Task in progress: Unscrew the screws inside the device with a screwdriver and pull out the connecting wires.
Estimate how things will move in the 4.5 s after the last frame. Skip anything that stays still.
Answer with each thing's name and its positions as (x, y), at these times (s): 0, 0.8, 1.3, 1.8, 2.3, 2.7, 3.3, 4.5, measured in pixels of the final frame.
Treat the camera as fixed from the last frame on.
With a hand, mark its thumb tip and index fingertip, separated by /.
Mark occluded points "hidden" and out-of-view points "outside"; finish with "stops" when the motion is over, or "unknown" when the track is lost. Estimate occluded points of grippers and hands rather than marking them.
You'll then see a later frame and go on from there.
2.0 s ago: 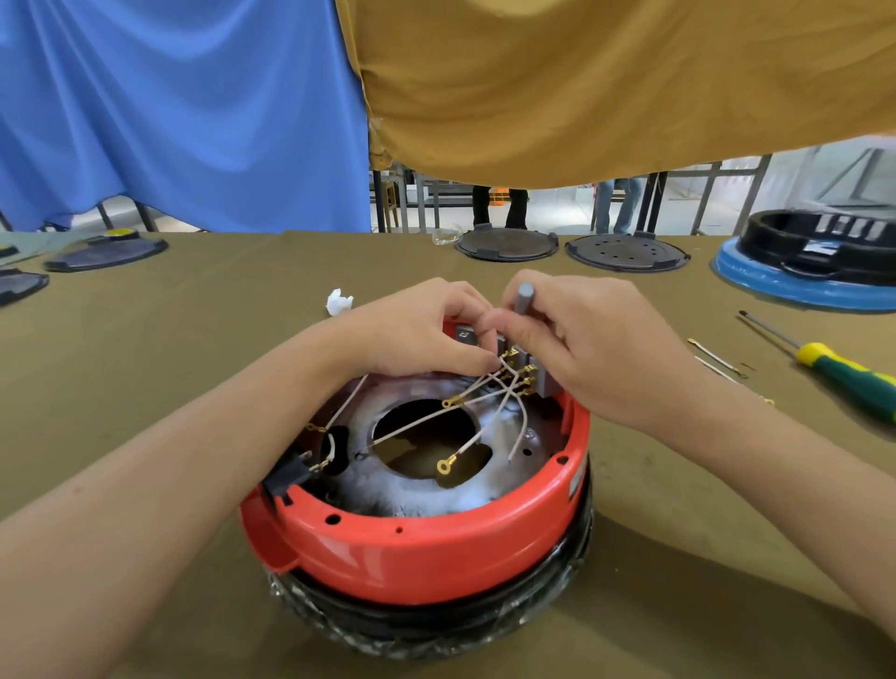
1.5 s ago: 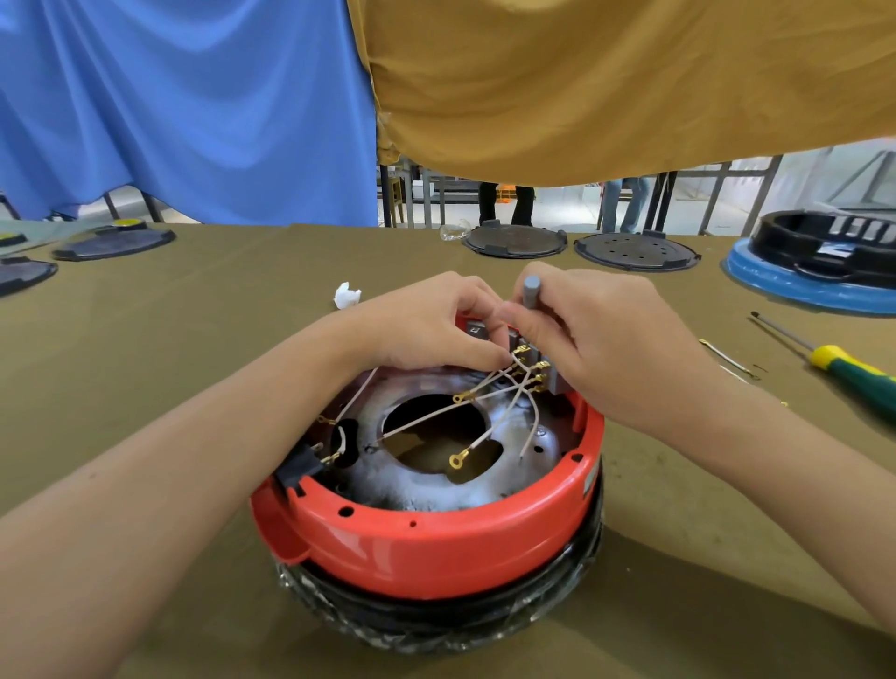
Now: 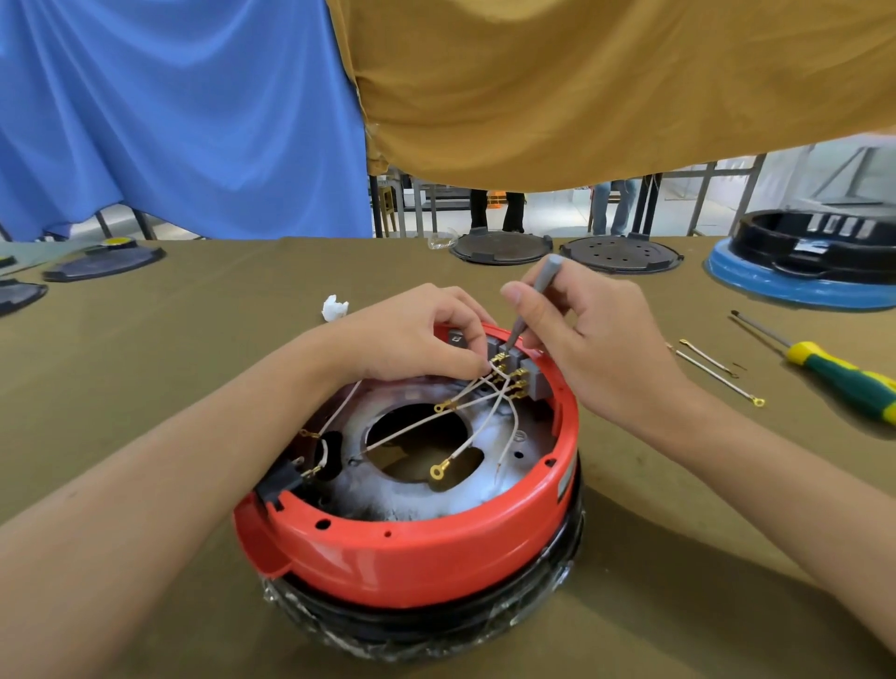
small gray screwdriver: (532, 297) (541, 303) (541, 298) (544, 303) (536, 298) (536, 299) (535, 297) (497, 303)
right hand: (513, 280)/(520, 308) (534, 266)/(532, 310) (530, 262)/(531, 299) (534, 268)/(533, 309) (520, 272)/(523, 303) (520, 271)/(526, 301) (517, 270)/(523, 302) (470, 310)/(502, 326)

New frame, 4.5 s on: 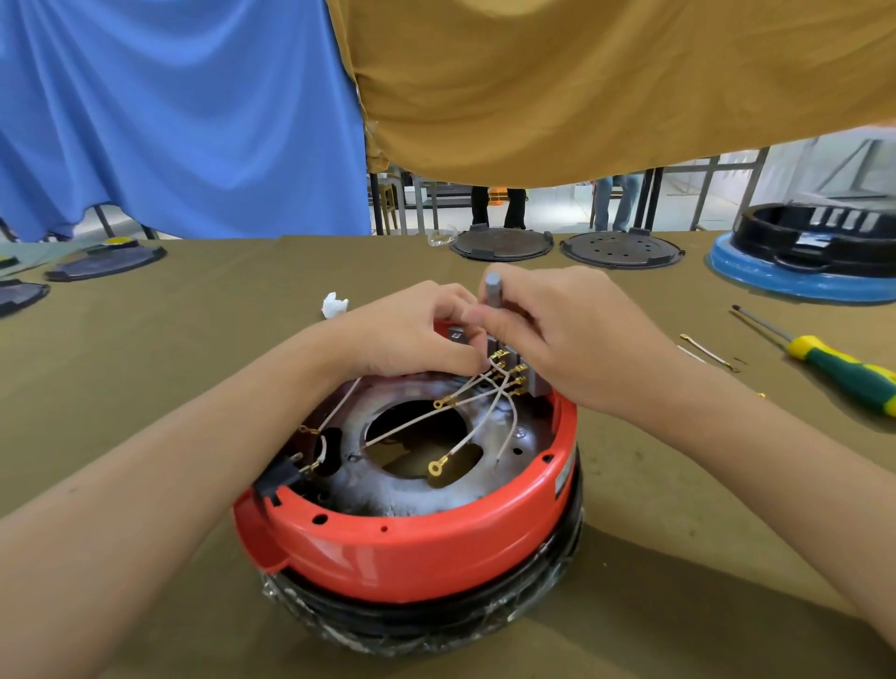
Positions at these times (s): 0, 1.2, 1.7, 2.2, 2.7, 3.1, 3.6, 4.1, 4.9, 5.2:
small gray screwdriver: (494, 298) (510, 296) (528, 294) (541, 297) (546, 292) (542, 293) (545, 301) stops
left hand: (476, 364)/(478, 361) (489, 369)/(482, 367) (486, 371)/(481, 371) (493, 372)/(485, 372) (490, 373)/(487, 370) (492, 376)/(487, 369) stops
right hand: (467, 306)/(499, 321) (479, 302)/(510, 321) (509, 267)/(516, 298) (528, 266)/(528, 301) (538, 255)/(534, 294) (523, 269)/(528, 298) (529, 267)/(530, 308) stops

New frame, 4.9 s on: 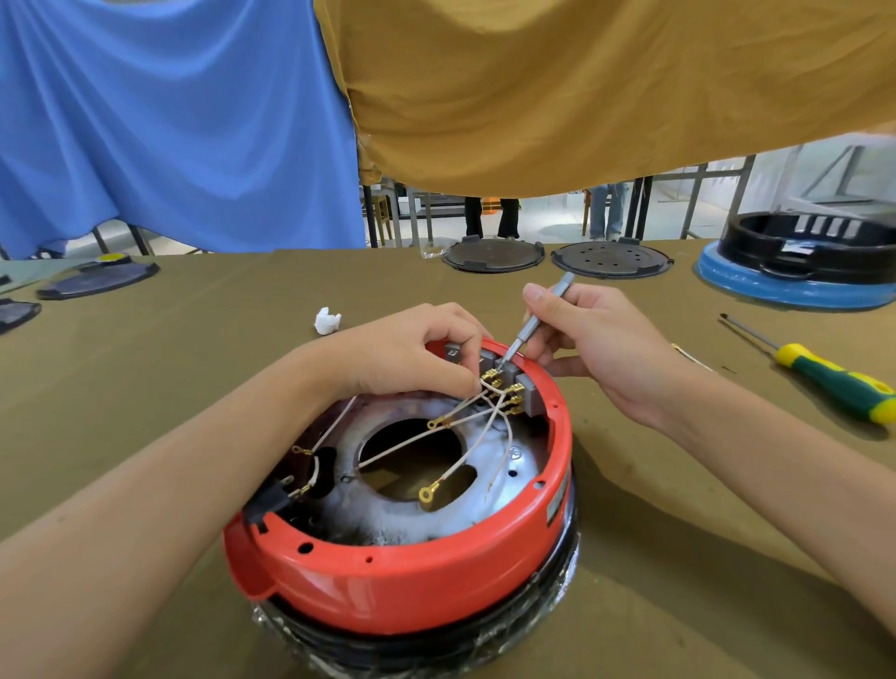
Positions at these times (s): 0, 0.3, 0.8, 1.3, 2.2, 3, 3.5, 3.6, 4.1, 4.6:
small gray screwdriver: (535, 321) (535, 321) (538, 321) (548, 313) (526, 313) (531, 315) (524, 317) (515, 319) (495, 291) (488, 300)
round red and black cooker body: (403, 494) (403, 494) (403, 494) (399, 480) (395, 498) (425, 492) stops
white wire with several brass terminals: (500, 400) (499, 400) (500, 398) (478, 386) (478, 386) (480, 378) stops
left hand: (486, 395)/(476, 389) (484, 394)/(475, 389) (482, 377)/(482, 359) (440, 377)/(460, 367) (401, 349)/(420, 342) (475, 374)/(472, 365) stops
right hand: (523, 285)/(522, 327) (521, 288)/(523, 327) (529, 282)/(524, 324) (549, 276)/(535, 315) (521, 296)/(510, 320) (524, 297)/(518, 319) (507, 306)/(510, 329) (492, 314)/(501, 336) (474, 268)/(489, 301) (465, 281)/(486, 312)

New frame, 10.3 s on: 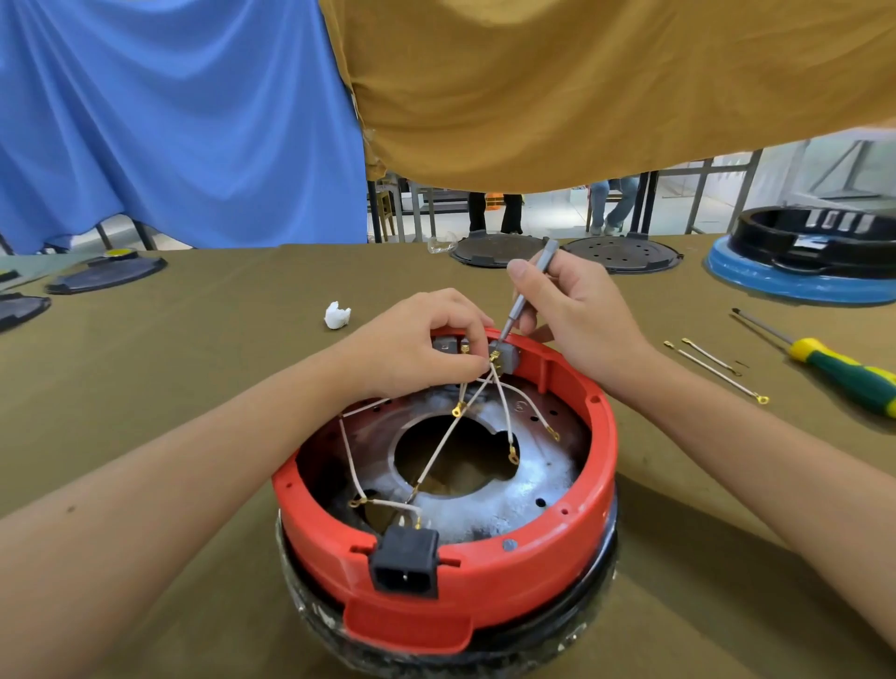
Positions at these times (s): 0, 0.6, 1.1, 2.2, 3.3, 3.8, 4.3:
small gray screwdriver: (524, 295) (519, 301) (536, 282) (550, 263) hidden (646, 255) (575, 278)
white wire with several brass terminals: (496, 374) (497, 371) (494, 366) (519, 284) (653, 332) (607, 347) (607, 347)
left hand: (484, 366)/(486, 367) (484, 367)/(484, 369) (484, 367)/(482, 368) (470, 308)/(479, 298) (459, 324)/(476, 331) (461, 320)/(476, 323) (392, 364)/(419, 335)
right hand: (512, 259)/(513, 296) (507, 261)/(511, 308) (534, 249)/(521, 288) (510, 286)/(534, 272) (636, 321)/(652, 314) (629, 256)/(613, 265) (548, 295)/(547, 283)

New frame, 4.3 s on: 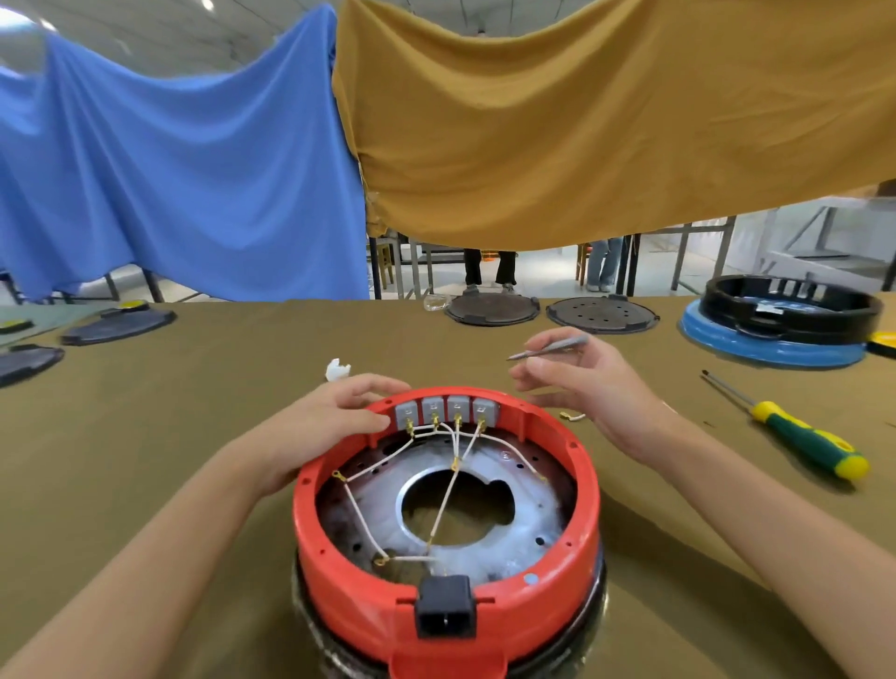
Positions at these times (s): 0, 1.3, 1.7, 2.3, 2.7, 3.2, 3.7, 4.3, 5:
small gray screwdriver: (552, 347) (539, 369) (535, 371) (544, 342) (541, 368) (544, 388) (530, 392) (517, 385) (517, 373)
round red and black cooker body: (448, 532) (472, 530) (467, 531) stops
left hand: (388, 424)/(413, 397) (394, 423)/(430, 394) (390, 426)/(424, 401) (411, 396)/(413, 378) (511, 440)/(485, 436) (492, 425)/(482, 436) stops
right hand: (528, 362)/(528, 351) (522, 402)/(516, 376) (518, 403)/(513, 380) (536, 346)/(528, 341) (525, 363)/(523, 372) (534, 382)/(534, 390) (519, 386)/(522, 397) (495, 356)/(521, 382) (510, 339)/(534, 371)

